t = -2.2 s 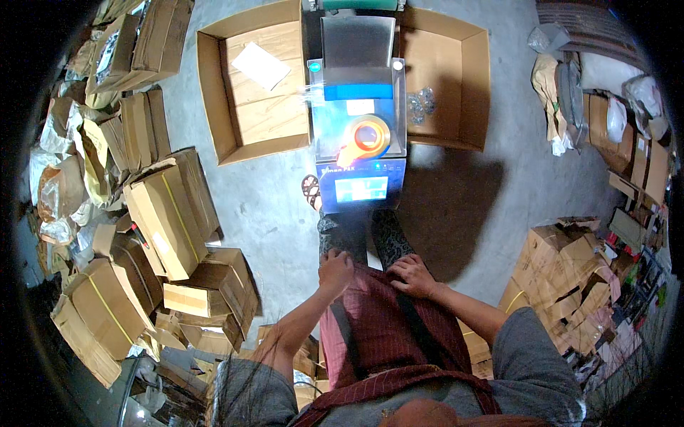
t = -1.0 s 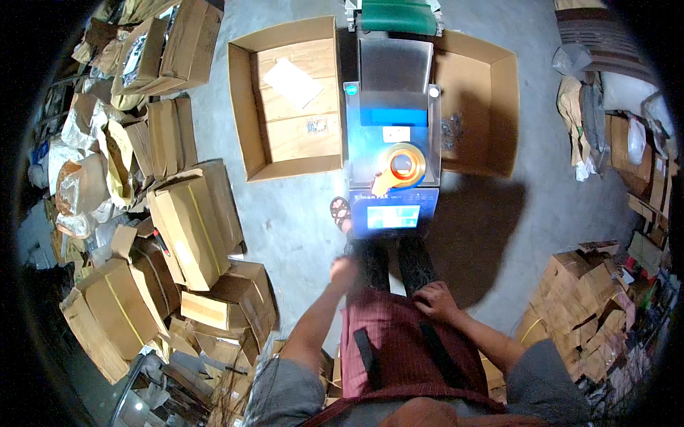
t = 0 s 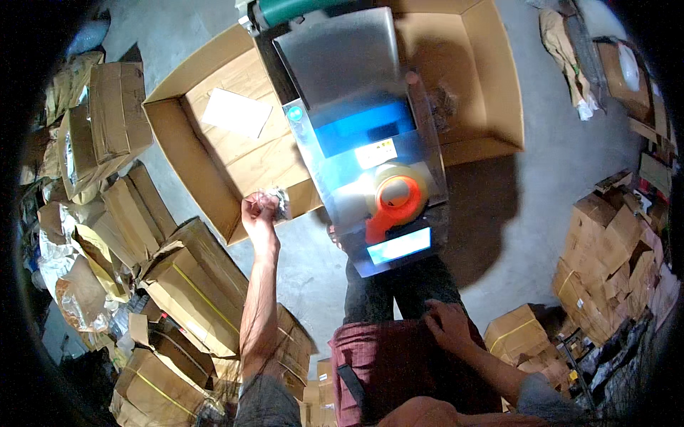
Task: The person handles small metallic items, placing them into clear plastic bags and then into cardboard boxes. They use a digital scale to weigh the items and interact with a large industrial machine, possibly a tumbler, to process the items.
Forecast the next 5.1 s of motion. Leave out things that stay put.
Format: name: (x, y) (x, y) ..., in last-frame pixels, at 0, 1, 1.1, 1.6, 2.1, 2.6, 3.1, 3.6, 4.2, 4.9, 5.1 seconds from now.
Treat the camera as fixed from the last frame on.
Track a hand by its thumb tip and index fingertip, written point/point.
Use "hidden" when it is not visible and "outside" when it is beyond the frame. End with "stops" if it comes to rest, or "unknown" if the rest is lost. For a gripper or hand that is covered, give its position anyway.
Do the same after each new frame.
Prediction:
small clear bag of screws: (274, 203) (342, 189) stops
left hand: (270, 198)/(261, 196) (409, 327)/(385, 314) (411, 324)/(387, 314) (402, 318)/(388, 313) (396, 313)/(385, 310) (396, 313)/(384, 307) outside outside outside (405, 340)/(374, 326) (412, 335)/(379, 325)
right hand: (430, 318)/(430, 305) (447, 293)/(448, 281) (446, 294)/(447, 283) (447, 297)/(447, 287) (446, 293)/(446, 283) (446, 291)/(446, 281) (446, 293)/(446, 279) (446, 287)/(451, 267) (444, 286)/(451, 268) (461, 245)/(459, 239) (459, 163)/(455, 158)

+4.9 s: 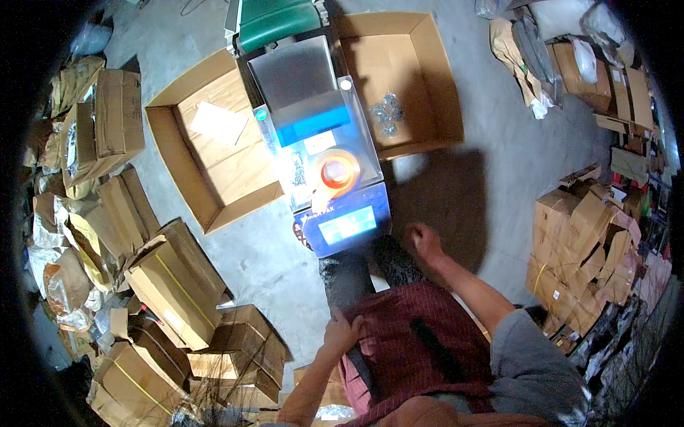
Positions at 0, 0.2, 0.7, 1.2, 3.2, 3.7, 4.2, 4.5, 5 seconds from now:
small clear bag of screws: hidden hidden (387, 104) (315, 120) hidden hidden hidden hidden hidden
left hand: (362, 319)/(334, 308) (370, 317)/(340, 309) (361, 301)/(325, 289) (367, 298)/(340, 287) (360, 301)/(345, 292) stops
right hand: (413, 233)/(410, 228) (403, 158)/(400, 155) (382, 112)/(385, 109) (353, 135)/(348, 125) (403, 295)/(400, 291) (395, 265)/(399, 265) (371, 225)/(382, 238) stops

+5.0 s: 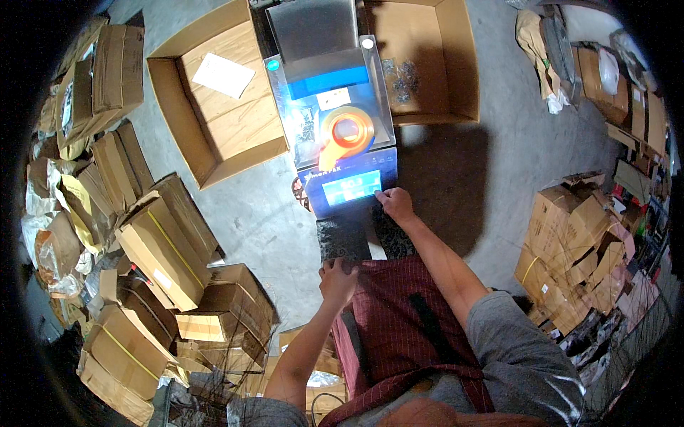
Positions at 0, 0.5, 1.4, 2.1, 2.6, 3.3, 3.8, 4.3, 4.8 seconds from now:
right hand: (374, 192)/(385, 203) (374, 191)/(383, 203) (375, 190)/(383, 203) (376, 189)/(383, 202) (376, 189)/(382, 201) (361, 192)/(371, 202) (356, 189)/(364, 197) (353, 195)/(363, 204) (349, 197)/(362, 214)

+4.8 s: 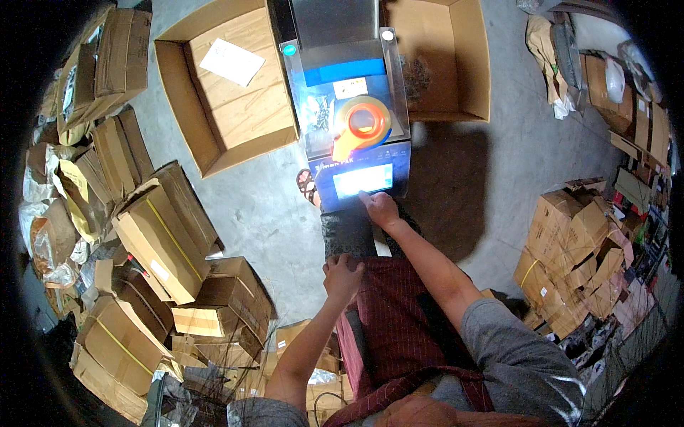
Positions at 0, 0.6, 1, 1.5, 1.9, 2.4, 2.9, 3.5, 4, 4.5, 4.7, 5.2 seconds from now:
right hand: (359, 191)/(370, 209) (360, 190)/(369, 206) (357, 187)/(364, 199) (358, 192)/(366, 206) (364, 191)/(371, 204) (369, 189)/(376, 205) (375, 189)/(382, 204) (367, 189)/(373, 204) (383, 146)/(386, 158) (386, 132)/(394, 132) (358, 123)/(363, 116) (406, 69)/(403, 52)

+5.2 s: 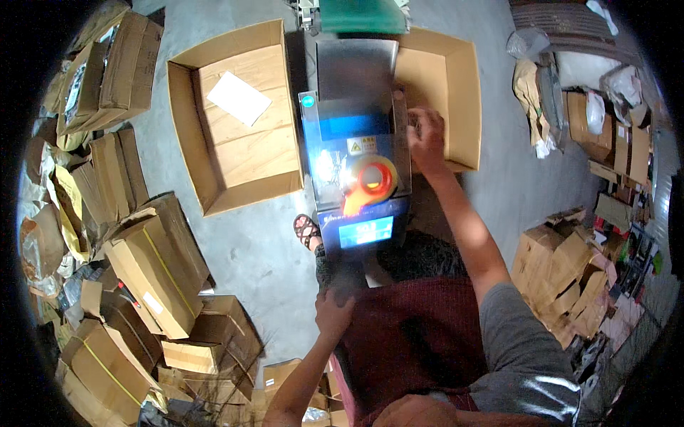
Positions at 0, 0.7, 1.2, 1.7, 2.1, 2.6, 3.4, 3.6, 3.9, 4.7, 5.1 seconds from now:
handful of clear screw bags: (406, 140) (395, 144) (469, 145) (430, 169) (419, 185) (456, 210) (454, 228) (461, 249) (436, 262) (419, 266) (422, 260)
bunch of clear screw bags: hidden hidden hidden hidden hidden (416, 146) (458, 139) (446, 124) (431, 135) (342, 114) (391, 101)
left hand: (353, 299)/(336, 290) (410, 288)/(389, 287) (440, 233)/(432, 229) (407, 166)/(410, 152) (404, 180)/(412, 164) (454, 207)/(452, 199) (456, 229)/(451, 223) (463, 251)/(462, 244) (438, 266)/(436, 259) (419, 267)/(416, 259) (420, 262)/(417, 254)
right hand: (412, 127)/(412, 111) (393, 156)/(389, 133) (467, 138)/(454, 137) (440, 154)/(424, 153) (414, 97)/(408, 86) (404, 137)/(396, 120) (453, 138)/(438, 128) (455, 102)/(411, 92) (445, 119)/(392, 100) (356, 115)/(363, 109) (410, 99)/(413, 97)

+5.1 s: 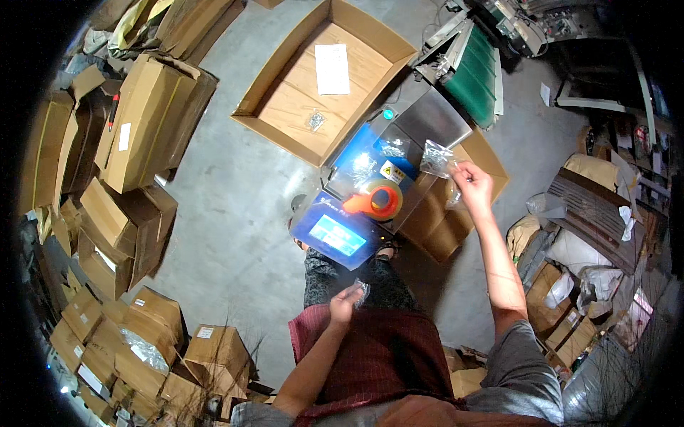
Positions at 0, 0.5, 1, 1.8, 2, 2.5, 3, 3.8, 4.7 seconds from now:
handful of clear screw bags: (361, 291) (358, 289) (360, 288) (355, 289) (351, 288) (357, 291) (387, 288) (373, 290) (379, 284)
bunch of clear screw bags: (438, 161) (452, 192) (452, 196) (440, 196) (438, 195) (449, 208) (447, 207) (440, 203) (441, 168)
small clear bag of screws: hidden hidden (448, 178) (427, 167) (417, 159) (379, 146) stops
left hand: (360, 291)/(361, 285) (356, 287)/(358, 280) (359, 288)/(361, 282) (352, 288)/(354, 282) (350, 288)/(352, 282) (356, 294)/(356, 290) (387, 288)/(387, 286) (373, 291)/(373, 284) (375, 291)/(374, 281)
right hand: (452, 170)/(454, 170) (457, 168)/(447, 169) (463, 181)/(448, 176) (441, 166)/(439, 180) (442, 168)/(432, 173) (449, 194)/(447, 192) (427, 200)/(428, 198) (444, 209)/(437, 193) (447, 158)/(445, 153)

